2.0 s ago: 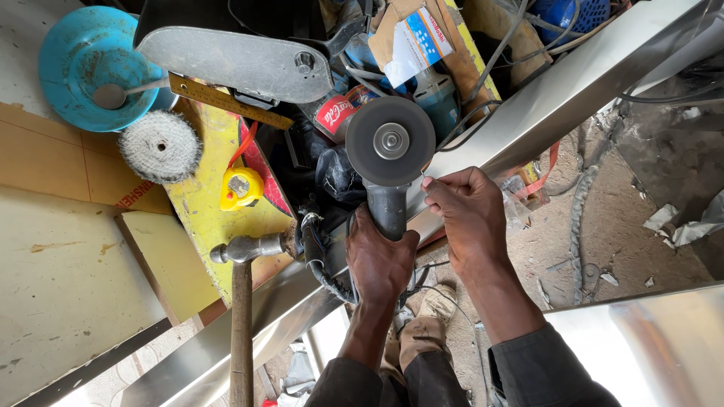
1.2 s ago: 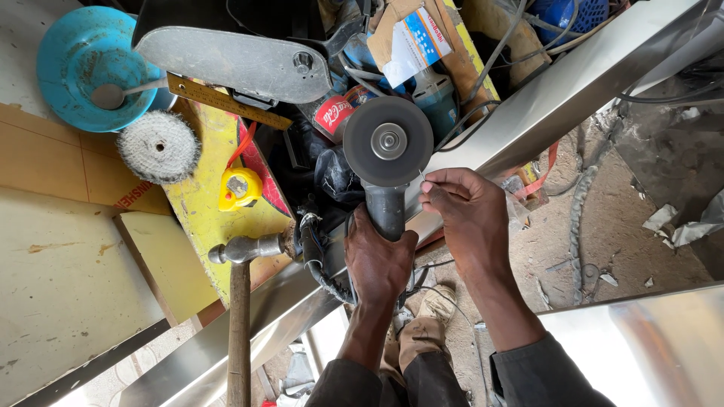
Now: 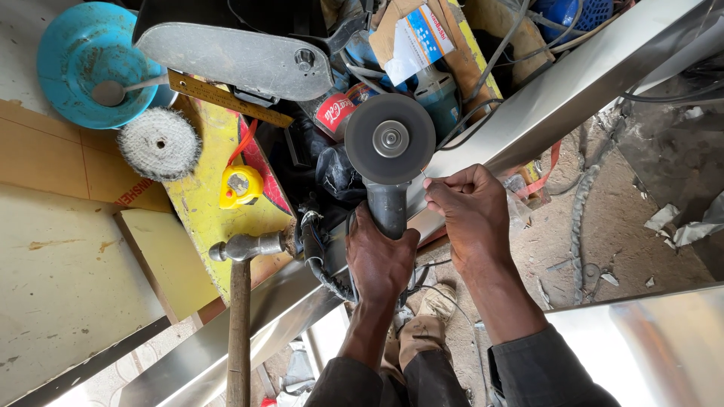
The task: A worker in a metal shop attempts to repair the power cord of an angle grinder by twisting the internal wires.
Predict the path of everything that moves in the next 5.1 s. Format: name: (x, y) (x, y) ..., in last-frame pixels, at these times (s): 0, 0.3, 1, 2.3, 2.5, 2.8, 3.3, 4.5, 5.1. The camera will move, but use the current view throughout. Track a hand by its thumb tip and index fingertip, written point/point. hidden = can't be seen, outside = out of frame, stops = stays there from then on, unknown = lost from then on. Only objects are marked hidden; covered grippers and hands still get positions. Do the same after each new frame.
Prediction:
thin metal electrode rod: (424, 175) (428, 175) (420, 175) hidden hidden hidden hidden (438, 161) (433, 158)
right hand: (425, 182)/(444, 183) (429, 179)/(445, 177) (425, 181)/(437, 182) (458, 230)/(465, 220) (457, 235)/(465, 226) (459, 229)/(468, 229) (458, 235)/(461, 222) (447, 168)/(446, 162) (446, 163)/(445, 156)

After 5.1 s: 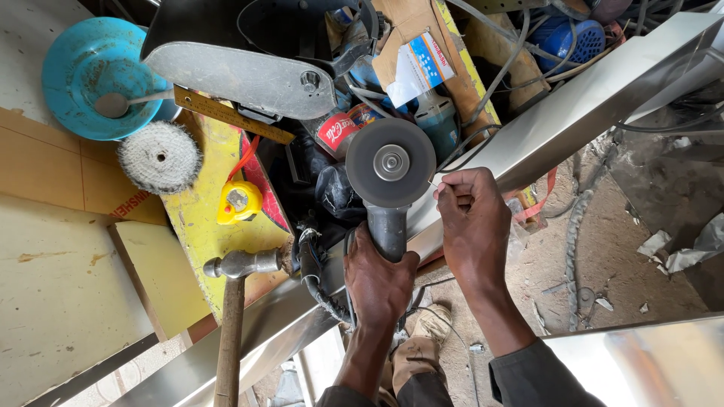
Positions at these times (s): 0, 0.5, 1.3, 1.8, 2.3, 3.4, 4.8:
right hand: (446, 189)/(445, 182) (437, 191)/(440, 188) (434, 194)/(441, 191) (432, 197)/(446, 197) (442, 190)/(448, 189) (447, 192)/(456, 184) (448, 180)/(456, 179)

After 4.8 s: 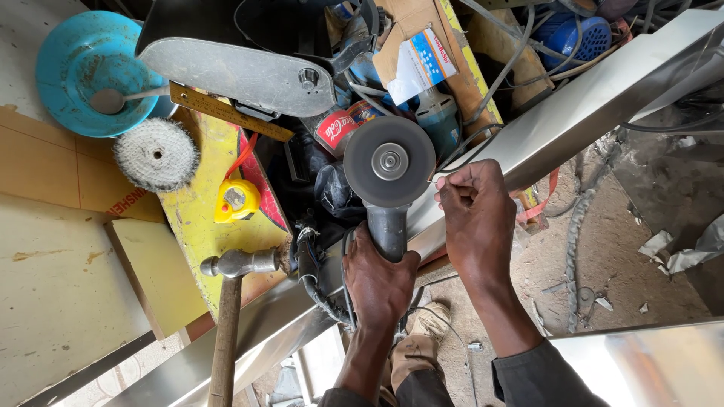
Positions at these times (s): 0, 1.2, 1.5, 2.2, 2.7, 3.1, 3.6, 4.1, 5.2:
right hand: (447, 183)/(455, 182) (445, 191)/(462, 190) (439, 192)/(451, 189) (434, 194)/(446, 205) (442, 200)/(454, 201) (451, 200)/(469, 177) (437, 199)/(426, 209) (432, 194)/(422, 207) (440, 195)/(433, 197)

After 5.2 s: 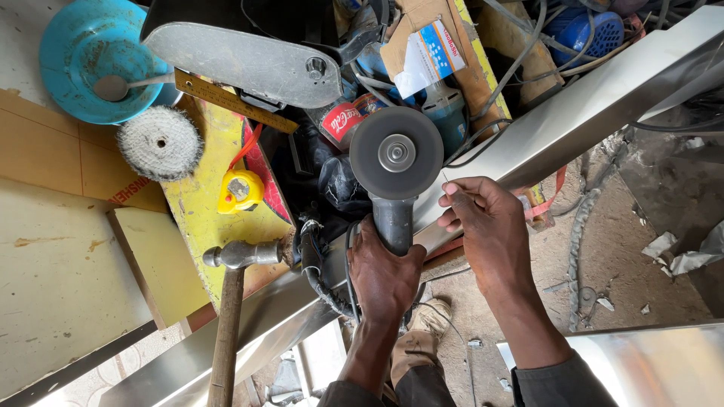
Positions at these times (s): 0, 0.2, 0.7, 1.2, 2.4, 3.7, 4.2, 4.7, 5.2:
grey angle grinder: (393, 208) (393, 207) (393, 207) (392, 208) (392, 207) (393, 207) (391, 206) (369, 204) (307, 234)
left hand: (413, 254)/(377, 218) (413, 252)/(377, 218) (413, 254)/(378, 218) (412, 253)/(377, 218) (413, 253)/(378, 218) (413, 253)/(377, 218) (413, 251)/(376, 217) (402, 237)/(381, 233) (357, 266)/(335, 245)
right hand: (449, 187)/(442, 190) (454, 185)/(440, 188) (445, 187)/(433, 196) (441, 189)/(435, 197) (432, 192)/(434, 194) (436, 190)/(428, 195) (445, 187)/(432, 192) (441, 302)/(436, 315) (397, 333)/(392, 344)

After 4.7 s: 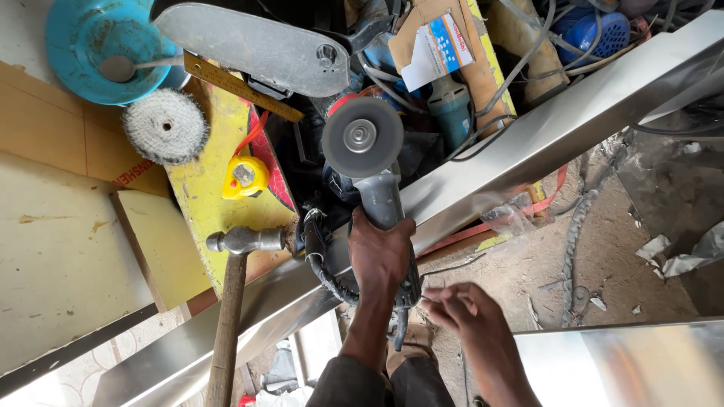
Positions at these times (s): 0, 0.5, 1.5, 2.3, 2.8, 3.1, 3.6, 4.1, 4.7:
grey angle grinder: (377, 190) (325, 211) (181, 204) (193, 201) (200, 200) stops
black welding torch with taped cable: (313, 235) (313, 235) (313, 235) (313, 235) (313, 235) (313, 235) (313, 235) (317, 242) (336, 251)
left hand: (407, 224)/(386, 221) (364, 250)/(342, 230) (227, 207)/(201, 217) (226, 193)/(203, 213) (246, 215)/(213, 218) (306, 278)/(321, 276) (257, 278)/(249, 289) (274, 276)/(280, 265) (272, 216)/(268, 217)
right hand: (443, 289)/(437, 302) (399, 319)/(394, 328) unknown

